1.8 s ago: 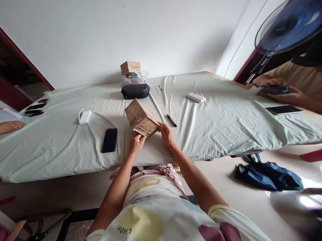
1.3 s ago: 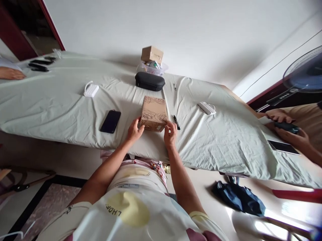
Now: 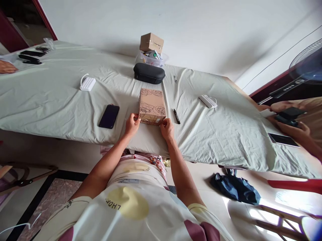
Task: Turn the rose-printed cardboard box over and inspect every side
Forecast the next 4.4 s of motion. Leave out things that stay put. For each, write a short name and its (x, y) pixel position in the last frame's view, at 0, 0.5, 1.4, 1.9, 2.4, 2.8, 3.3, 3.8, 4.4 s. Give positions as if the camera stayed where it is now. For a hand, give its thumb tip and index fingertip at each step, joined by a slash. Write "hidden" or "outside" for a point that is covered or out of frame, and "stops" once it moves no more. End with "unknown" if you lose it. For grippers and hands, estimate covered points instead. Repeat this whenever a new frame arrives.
left hand: (139, 118)/(138, 117) (136, 118)/(136, 118) (150, 122)/(149, 113) (145, 120)/(148, 115) (141, 117)/(137, 108) (138, 119)/(137, 115) (136, 120)/(137, 114) (138, 116)/(133, 108) (137, 118)/(133, 109)
right hand: (162, 125)/(162, 123) (159, 124)/(161, 125) (155, 124)/(153, 118) (158, 121)/(159, 112) (163, 121)/(172, 111) (163, 122)/(167, 115) (166, 124)/(168, 115) (176, 119)/(179, 113) (162, 122)/(164, 116)

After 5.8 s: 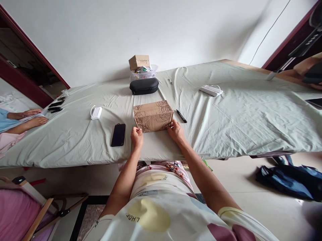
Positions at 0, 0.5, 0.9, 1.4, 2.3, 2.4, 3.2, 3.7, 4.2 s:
left hand: (139, 129)/(139, 130) (137, 127)/(137, 124) (142, 127)/(136, 120) (155, 131)/(150, 122) (149, 129)/(143, 121) (150, 130)/(144, 122) (145, 131)/(146, 128) (144, 132)/(145, 131) (142, 131)/(142, 129)
right hand: (168, 127)/(168, 119) (170, 123)/(173, 115) (169, 123)/(170, 117) (157, 135)/(153, 127) (166, 127)/(167, 125) (166, 128)/(166, 125) (166, 128)/(168, 127) (165, 129)/(168, 128) (159, 134)/(163, 135)

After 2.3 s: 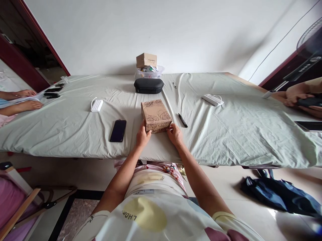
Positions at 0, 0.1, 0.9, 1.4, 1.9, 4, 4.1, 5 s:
left hand: (150, 129)/(145, 120) (150, 130)/(146, 121) (145, 130)/(146, 128) (144, 131)/(146, 130) (143, 130)/(142, 128) (146, 131)/(145, 126) stops
right hand: (167, 129)/(168, 127) (167, 129)/(167, 127) (166, 130)/(169, 129) (166, 131)/(169, 130) (160, 135)/(164, 136) (171, 130)/(173, 122) unknown

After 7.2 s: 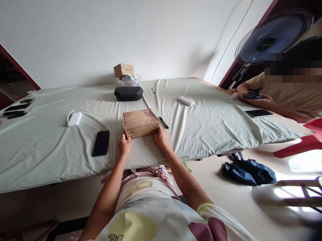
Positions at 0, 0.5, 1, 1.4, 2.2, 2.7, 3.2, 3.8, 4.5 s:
rose-printed cardboard box: (140, 123) (141, 123) (141, 123) (141, 123) (141, 122) (143, 120) (141, 120) (140, 119) (134, 121)
left hand: (128, 138)/(127, 134) (128, 138)/(127, 133) (128, 138)/(127, 133) (127, 139)/(127, 133) (126, 137)/(126, 133) (129, 134)/(123, 128) stops
right hand: (156, 133)/(156, 127) (155, 134)/(155, 127) (155, 134)/(156, 127) (156, 133)/(155, 127) (155, 132)/(155, 126) (159, 127)/(161, 121) (153, 133)/(153, 127) (157, 128)/(159, 121) (146, 137)/(142, 133)

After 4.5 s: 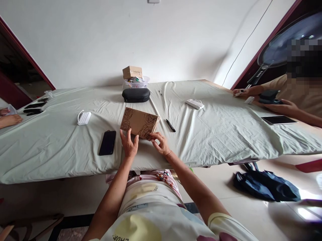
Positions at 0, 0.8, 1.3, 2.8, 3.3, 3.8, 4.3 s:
rose-printed cardboard box: (140, 123) (139, 124) (149, 123) (142, 122) stops
left hand: (137, 136)/(130, 129) (131, 137)/(129, 130) (140, 138)/(139, 133) (143, 138)/(138, 129) (141, 139)/(140, 129) (139, 138)/(137, 128) (139, 139)/(137, 128)
right hand: (151, 140)/(147, 135) (151, 137)/(150, 134) (162, 129)/(164, 124) (150, 132)/(150, 124) (154, 129)/(154, 123) (150, 132)/(153, 129) (151, 135)/(154, 130)

